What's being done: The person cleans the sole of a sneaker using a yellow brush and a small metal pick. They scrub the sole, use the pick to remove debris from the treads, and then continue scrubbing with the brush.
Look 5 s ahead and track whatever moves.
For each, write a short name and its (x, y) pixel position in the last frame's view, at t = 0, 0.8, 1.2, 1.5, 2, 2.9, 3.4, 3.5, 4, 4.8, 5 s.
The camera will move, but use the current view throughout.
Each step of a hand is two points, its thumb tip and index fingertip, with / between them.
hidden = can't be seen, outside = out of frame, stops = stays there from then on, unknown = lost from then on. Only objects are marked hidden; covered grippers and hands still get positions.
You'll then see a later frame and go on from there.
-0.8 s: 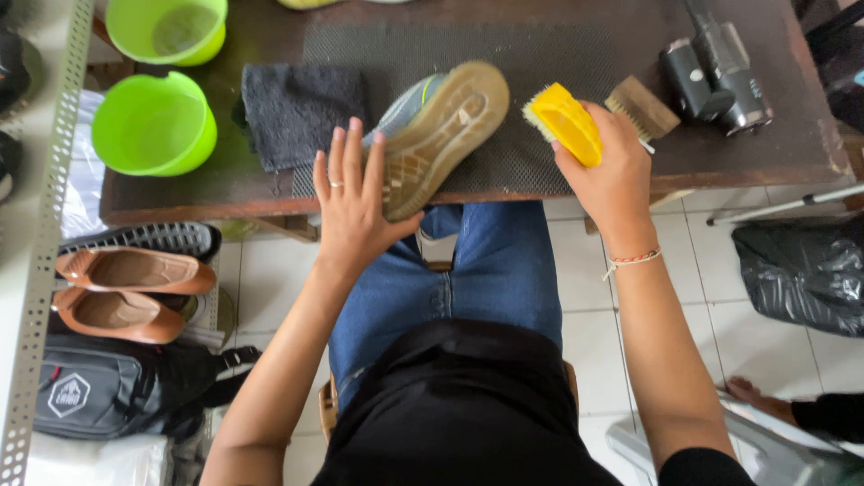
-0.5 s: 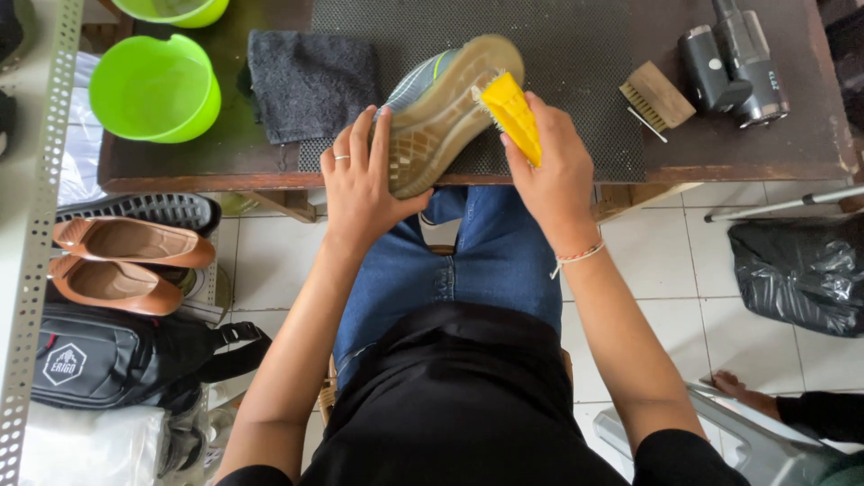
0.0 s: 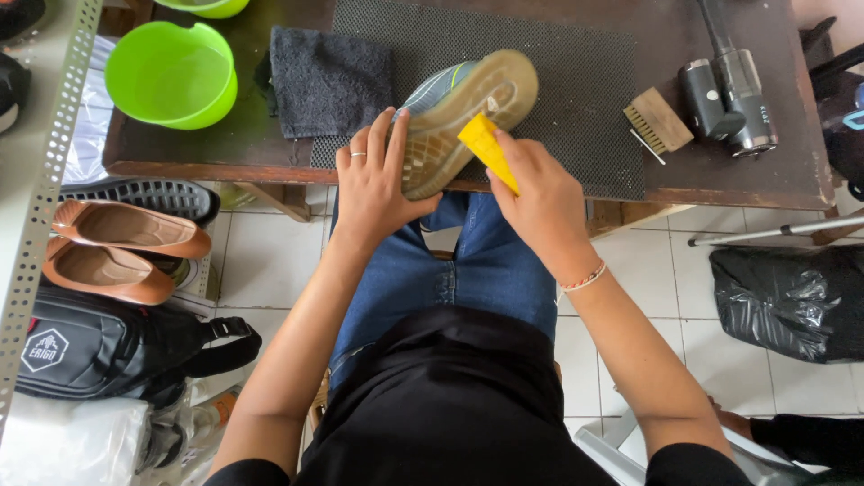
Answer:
yellow scrub brush: (489, 151) (484, 157) (477, 165) (535, 133) (468, 183) (487, 166) (540, 120) (544, 107) (499, 110) (568, 88) (561, 87)
left hand: (439, 192)/(406, 110) (438, 190)/(405, 109) (439, 189)/(404, 109) (438, 189)/(404, 108) (438, 188)/(404, 109) (439, 189)/(406, 110) (440, 187)/(403, 113) (437, 186)/(401, 112) (437, 186)/(401, 112) (461, 133)/(426, 96) (482, 110)/(460, 78)
right hand: (489, 173)/(496, 133) (483, 181)/(490, 136) (471, 185)/(485, 145) (524, 149)/(554, 122) (463, 202)/(478, 174) (482, 186)/(492, 150) (532, 138)/(556, 95) (538, 127)/(565, 83) (493, 132)/(512, 84) (566, 107)/(597, 66) (560, 107)/(594, 65)

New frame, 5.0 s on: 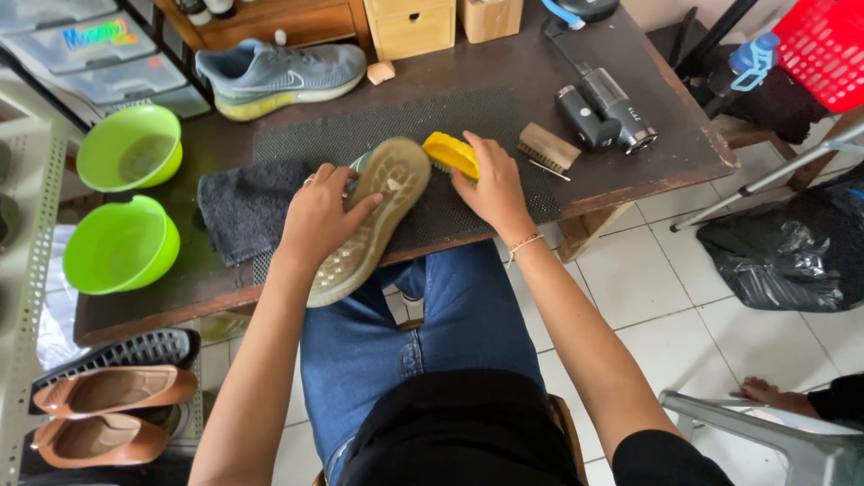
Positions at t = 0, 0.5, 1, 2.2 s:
left hand: (379, 200)/(355, 181) (381, 191)/(354, 181) (380, 191)/(352, 184) (310, 271)/(296, 254)
right hand: (452, 173)/(464, 133) (475, 159)/(478, 137) (578, 117)/(587, 100) (565, 119)/(592, 102)

